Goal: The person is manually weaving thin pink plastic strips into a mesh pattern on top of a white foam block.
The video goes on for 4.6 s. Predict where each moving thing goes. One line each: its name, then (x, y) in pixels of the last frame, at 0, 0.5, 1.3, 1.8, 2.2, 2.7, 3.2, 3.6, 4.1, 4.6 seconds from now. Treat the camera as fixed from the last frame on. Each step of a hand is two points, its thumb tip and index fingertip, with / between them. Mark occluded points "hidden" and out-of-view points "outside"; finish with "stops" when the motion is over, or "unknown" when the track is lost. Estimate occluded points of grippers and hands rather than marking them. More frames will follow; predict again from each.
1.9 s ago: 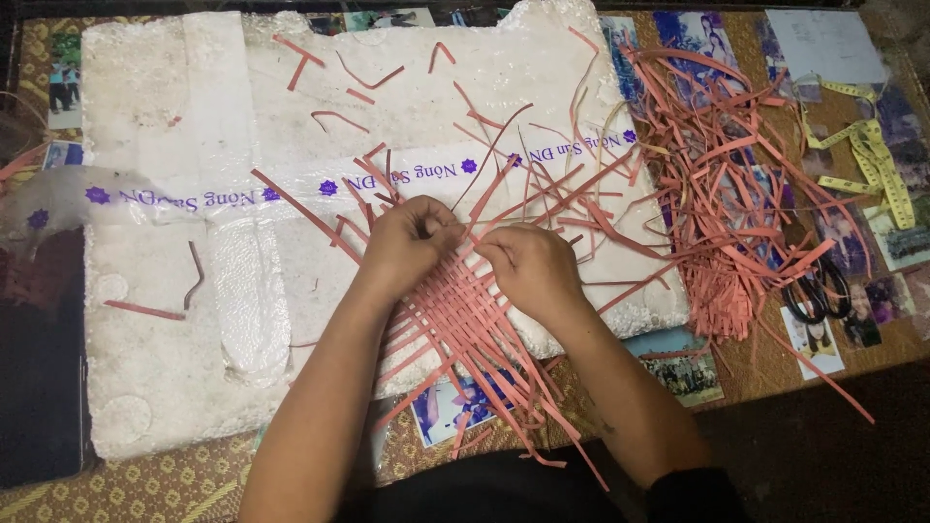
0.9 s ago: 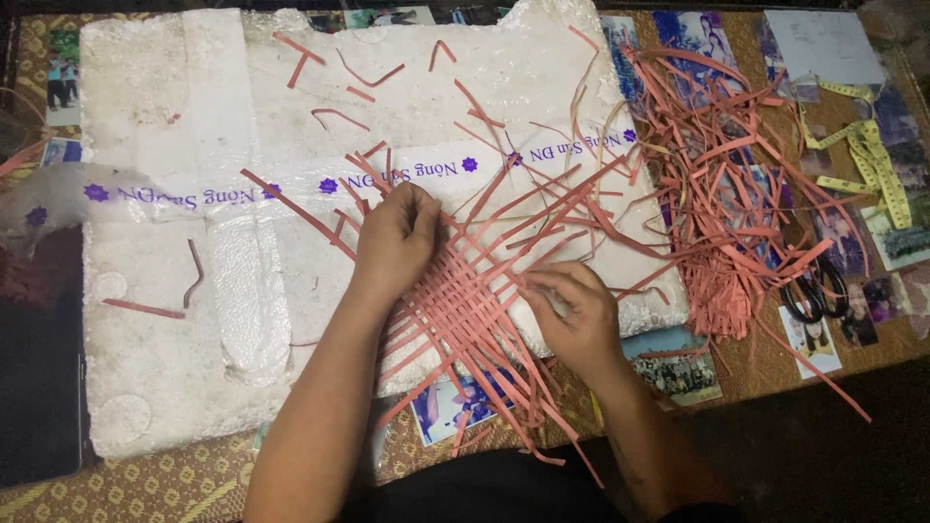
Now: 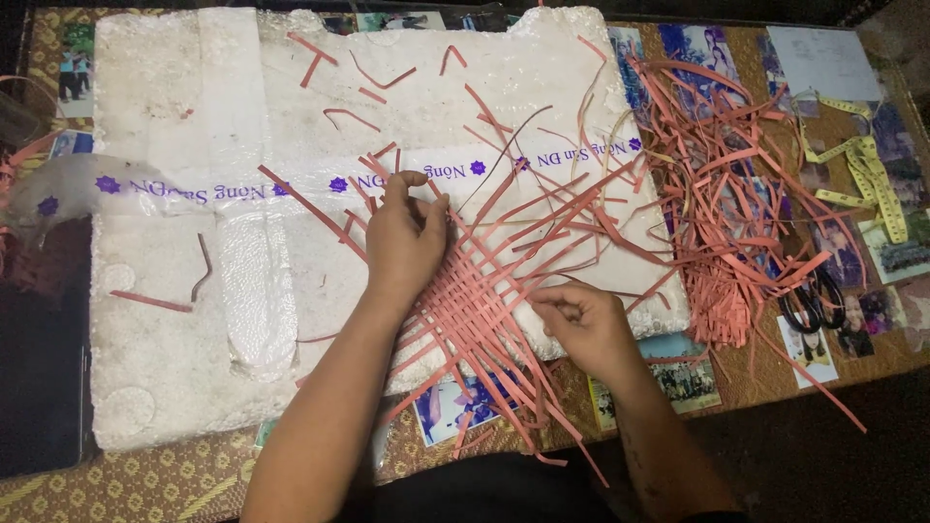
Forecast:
thin pink plastic strip: (506, 273) (505, 274) (498, 272) (494, 279) (503, 275) (497, 282) (494, 293) hidden hidden hidden
left hand: (440, 202)/(426, 184) (461, 219)/(433, 175) (485, 322)/(477, 297) (479, 303)/(479, 261) (484, 300)/(495, 255) (483, 301)/(483, 255) (479, 301)/(471, 266) stops
right hand: (544, 317)/(533, 303) (532, 319)/(534, 293) (552, 329)/(545, 316) (521, 307)/(514, 296) (548, 326)/(540, 312) (526, 320)/(521, 313) (517, 323)/(507, 315) (497, 313)/(499, 288) (485, 318)/(497, 292) (485, 319)/(493, 293)

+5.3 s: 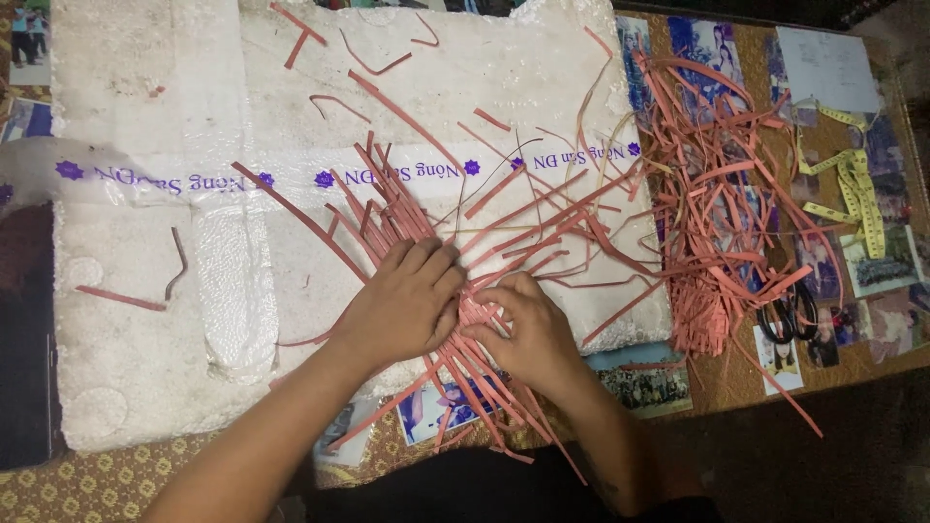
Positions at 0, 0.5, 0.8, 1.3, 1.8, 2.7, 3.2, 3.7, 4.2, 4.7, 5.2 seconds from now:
woven mesh of pink strips: (440, 293) (439, 290) (439, 290) (439, 289) (440, 290) (430, 305) (430, 298) (429, 297) (427, 300) (419, 295) (418, 296)
left hand: (456, 306)/(453, 282) (451, 303)/(457, 278) (451, 302)/(454, 283) (449, 299)/(462, 271) (451, 301)/(457, 272) (432, 375)/(425, 355) (424, 366)/(425, 348) (422, 361)/(426, 344) (450, 303)/(430, 275) (441, 311)/(405, 280) (438, 316)/(388, 282)
right hand: (469, 331)/(479, 300) (466, 331)/(474, 301) (477, 337)/(486, 301) (474, 326)/(479, 298) (473, 326)/(473, 298) (483, 333)/(465, 328) (483, 331)/(463, 319) (474, 330)/(464, 327) (466, 329)/(459, 324) (430, 262)/(427, 255) (442, 264)/(429, 258)

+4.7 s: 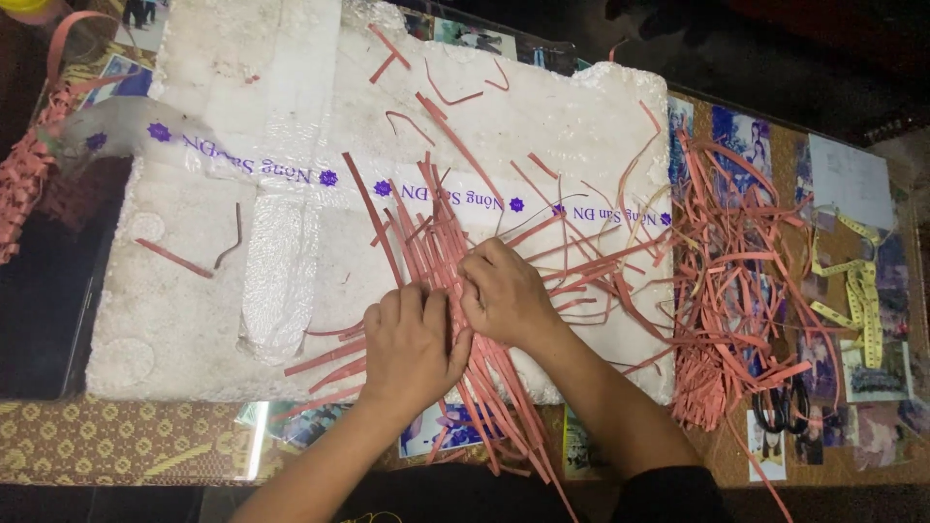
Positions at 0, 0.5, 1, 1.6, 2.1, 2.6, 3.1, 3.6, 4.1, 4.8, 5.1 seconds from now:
woven mesh of pink strips: (450, 312) (450, 314) (453, 316) (454, 314) (453, 313) (453, 313) (457, 313) (462, 314) stops
left hand: (469, 332)/(441, 296) (466, 337)/(425, 294) (468, 340)/(430, 301) (469, 339)/(433, 302) (473, 342)/(432, 286) (469, 343)/(432, 292) (470, 339)/(432, 294) (475, 337)/(436, 292) (476, 311)/(460, 271) (472, 295)/(478, 277) (472, 327)/(458, 317)
right hand: (467, 284)/(465, 276) (478, 288)/(468, 280) (482, 292)/(473, 288) (477, 290)/(456, 272) (471, 286)/(465, 277) (474, 288)/(465, 282) (486, 287)/(473, 285) (494, 327)/(495, 308) (491, 320)/(490, 293) (513, 329)/(508, 313) (490, 299)/(476, 298)

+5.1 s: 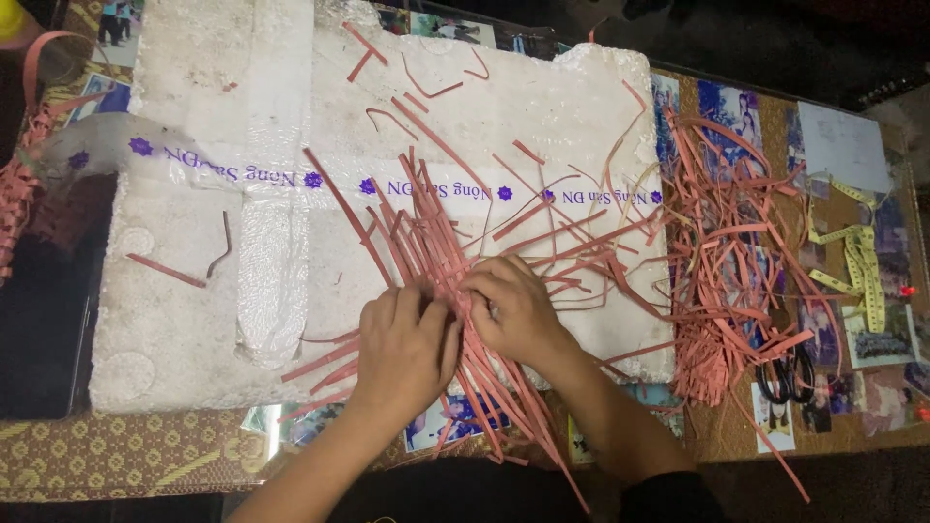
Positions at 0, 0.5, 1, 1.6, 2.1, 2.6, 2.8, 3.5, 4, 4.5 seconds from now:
woven mesh of pink strips: (452, 307) (443, 307) (439, 309) (440, 309) (436, 307) (433, 308) (434, 311) (442, 311) (450, 313) (452, 313)
left hand: (458, 321)/(444, 312) (449, 336)/(416, 306) (448, 336)/(410, 309) (448, 336)/(408, 304) (448, 337)/(406, 305) (445, 338)/(405, 296) (440, 332)/(403, 295) (440, 321)/(416, 305) (444, 320)/(419, 293) (445, 321)/(417, 291)
right hand: (476, 292)/(462, 292) (472, 297)/(456, 289) (467, 295)/(457, 294) (470, 292)/(450, 284) (464, 287)/(452, 285) (452, 276)/(440, 267) (452, 278)/(443, 269) (447, 278)/(452, 274) (476, 268)/(469, 259) (474, 267)/(468, 259)

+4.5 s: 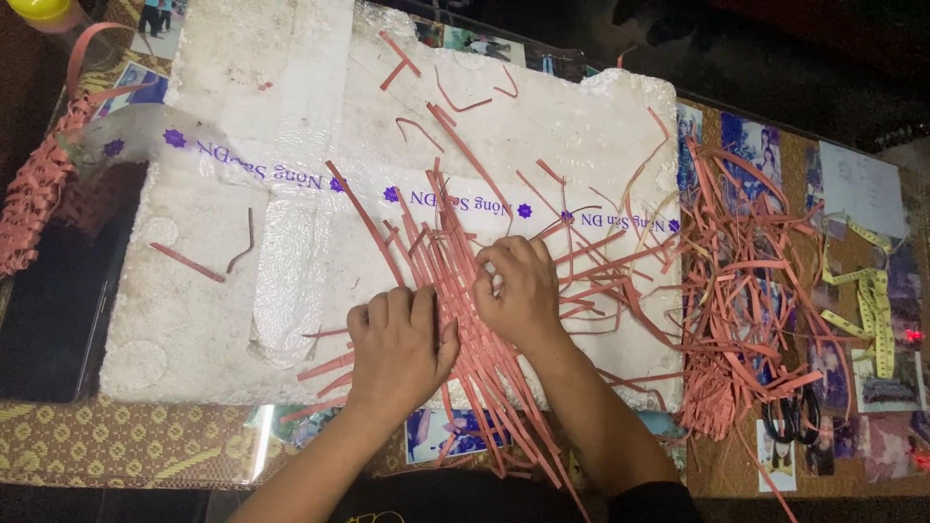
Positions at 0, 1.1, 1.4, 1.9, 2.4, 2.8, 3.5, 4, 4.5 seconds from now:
left hand: (454, 326)/(428, 293) (455, 326)/(434, 296) (455, 325)/(434, 297) (457, 325)/(436, 298) (443, 333)/(415, 303) (441, 336)/(414, 302) (440, 336)/(414, 308) (443, 335)/(419, 310) (416, 350)/(413, 332)
right hand: (486, 274)/(481, 266) (488, 261)/(484, 268) (492, 256)/(493, 259) (493, 253)/(480, 247) (470, 290)/(452, 280) (463, 292)/(454, 284) (465, 295)/(458, 295) (477, 295)/(460, 288) (471, 291)/(464, 282)

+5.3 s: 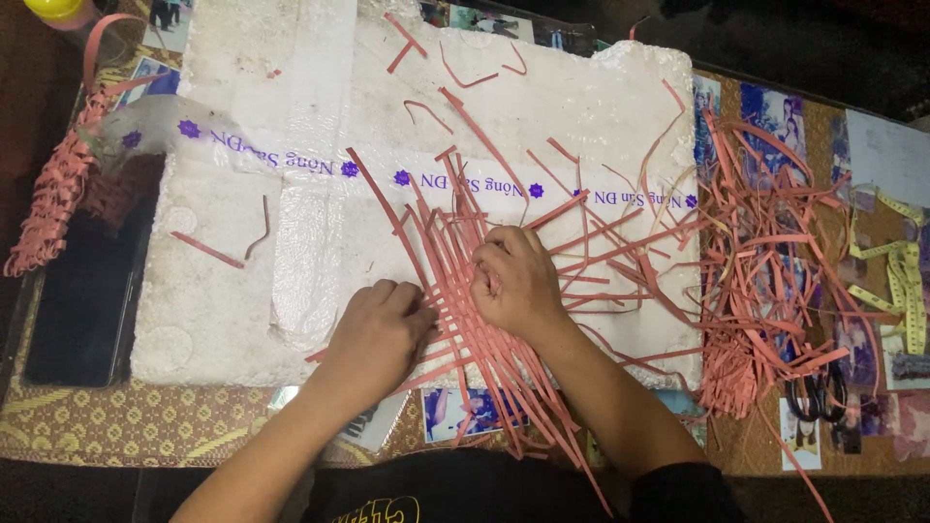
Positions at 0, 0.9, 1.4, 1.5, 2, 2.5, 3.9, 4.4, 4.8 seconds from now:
woven mesh of pink strips: (466, 304) (465, 303) (471, 301) (471, 300) (471, 299) (480, 301) stops
long pink plastic strip: hidden hidden hidden hidden hidden hidden (723, 128) (781, 167) (836, 204)
left hand: (428, 331)/(429, 322) (440, 327)/(436, 315) (466, 295)/(454, 273) (466, 296)/(453, 270) (469, 300)/(450, 277) (477, 304)/(472, 269) (472, 311)/(479, 269) (475, 308)/(481, 268) (478, 305)/(483, 267)
right hand: (484, 273)/(479, 266) (481, 274)/(477, 266) (482, 273)/(479, 264) (483, 274)/(479, 261) (486, 273)/(481, 264) (489, 273)/(485, 268) (740, 134)/(730, 125) unknown

